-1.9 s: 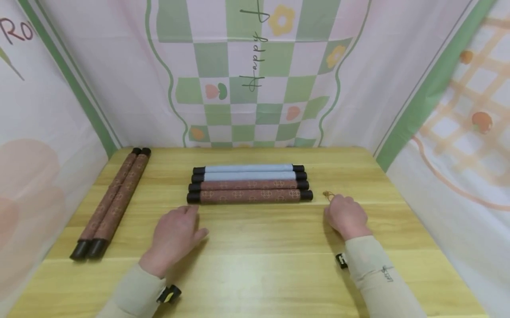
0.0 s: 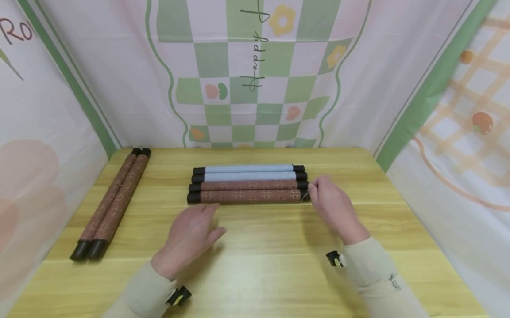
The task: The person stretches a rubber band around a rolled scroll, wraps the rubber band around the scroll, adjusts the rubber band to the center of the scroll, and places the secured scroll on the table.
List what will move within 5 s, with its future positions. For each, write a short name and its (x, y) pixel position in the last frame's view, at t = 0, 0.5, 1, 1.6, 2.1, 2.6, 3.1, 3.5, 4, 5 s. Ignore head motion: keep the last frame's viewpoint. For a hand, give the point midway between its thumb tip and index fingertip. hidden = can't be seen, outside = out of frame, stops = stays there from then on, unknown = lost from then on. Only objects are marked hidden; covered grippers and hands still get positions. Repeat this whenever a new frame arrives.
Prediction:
thin tan rubber band: (305, 196) (279, 210) (260, 228) (251, 221) (244, 222) (252, 226) (263, 228) hidden hidden hidden
left hand: (232, 217) (252, 215) (273, 212) (257, 208) (260, 208) (261, 211) (270, 218) (266, 203) (265, 193) (259, 195)
right hand: (323, 187) (295, 201) (275, 217) (279, 204) (263, 222) (267, 222) (277, 218) (278, 217) (277, 223) (275, 225)

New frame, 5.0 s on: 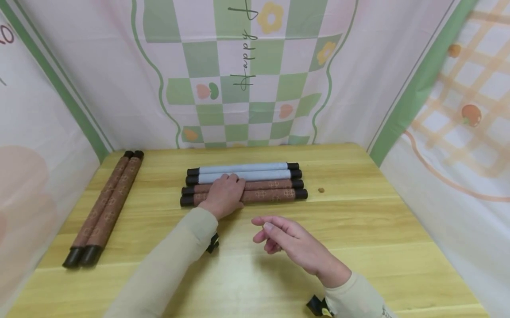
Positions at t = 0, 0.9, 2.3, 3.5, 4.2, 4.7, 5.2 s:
brown patterned double scroll: (244, 192) (236, 207) (233, 215) (219, 218) (212, 222) (216, 230) (217, 232)
thin tan rubber band: hidden hidden hidden hidden (303, 208) (282, 218) (283, 222)
left hand: (254, 194) (245, 210) (265, 219) (252, 214) (246, 217) (249, 226) (254, 231)
right hand: (269, 224) (269, 225) (268, 225) (290, 210) (302, 202) (287, 214) (284, 221)

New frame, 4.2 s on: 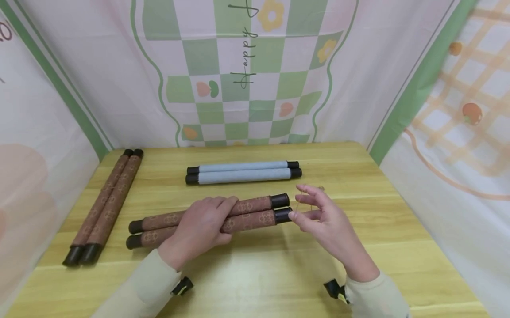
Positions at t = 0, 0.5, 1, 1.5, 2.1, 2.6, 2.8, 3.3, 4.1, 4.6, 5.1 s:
brown patterned double scroll: (212, 221) (217, 228) (218, 230) (220, 230) (220, 228) (221, 228) (223, 229) (225, 232) (222, 232) stops
thin tan rubber band: (303, 207) (282, 216) (283, 221) (282, 224) (280, 220) (278, 215) (277, 217) (271, 220) (269, 215) stops
left hand: (246, 216) (250, 224) (254, 229) (256, 230) (253, 223) (255, 220) (256, 219) (263, 221) (265, 216) (265, 215) (263, 210)
right hand: (303, 201) (287, 213) (284, 219) (287, 226) (290, 217) (292, 216) (289, 218) (281, 221) (282, 242) (289, 248) (293, 245)

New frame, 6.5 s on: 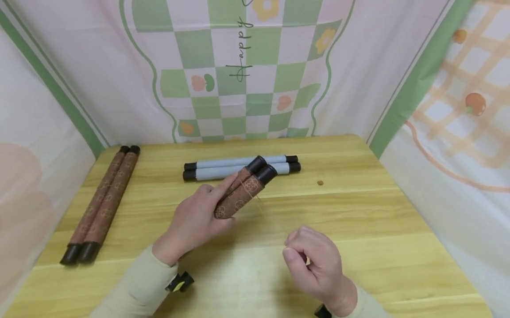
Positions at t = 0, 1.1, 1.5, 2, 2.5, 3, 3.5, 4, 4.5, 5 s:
brown patterned double scroll: (210, 216) (218, 225) (215, 225) (208, 227) (207, 228) (207, 230) (208, 230) (206, 230) stops
thin tan rubber band: (253, 195) (263, 214) (271, 223) (288, 220) (278, 217) (278, 221) (275, 217) (272, 214) (270, 212) (265, 212)
left hand: (246, 198) (258, 217) (253, 225) (254, 229) (258, 224) (261, 226) (262, 228) (261, 227) (259, 223) (255, 218)
right hand: (300, 255) (306, 202) (307, 199) (293, 205) (283, 213) (283, 218) (286, 212) (287, 207) (289, 206) (286, 213)

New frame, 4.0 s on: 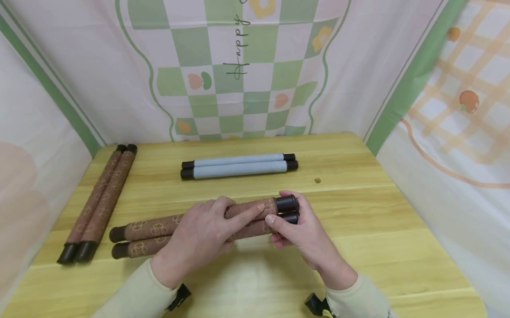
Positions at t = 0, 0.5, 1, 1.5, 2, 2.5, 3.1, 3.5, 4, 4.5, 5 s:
brown patterned double scroll: (204, 228) (203, 227) (200, 226) (199, 227) (200, 232) (200, 237) (206, 242) (205, 243) (210, 244) (213, 241) (229, 235)
left hand: (259, 224) (256, 220) (253, 215) (252, 216) (254, 222) (255, 229) (255, 232) (255, 233) (260, 232) (256, 232) (225, 234)
right hand: (284, 204) (286, 204) (283, 210) (286, 208) (277, 218) (281, 220) (276, 225) (271, 232) (261, 238) (277, 228) (287, 225)

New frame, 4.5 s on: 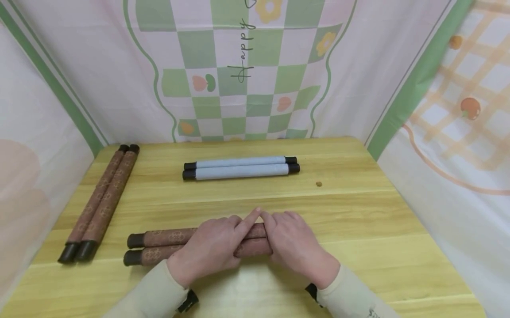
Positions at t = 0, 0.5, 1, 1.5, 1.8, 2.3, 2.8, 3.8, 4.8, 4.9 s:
brown patterned double scroll: (215, 243) (232, 237) (227, 237) (225, 239) (227, 240) (227, 242) (226, 241) (230, 243) stops
left hand: (258, 234) (228, 236) (222, 238) (223, 241) (225, 241) (225, 243) (223, 241) (228, 242) stops
right hand: (279, 230) (289, 228) (290, 233) (280, 237) (272, 239) (269, 242) (283, 239) (274, 241) (257, 245) (264, 241)

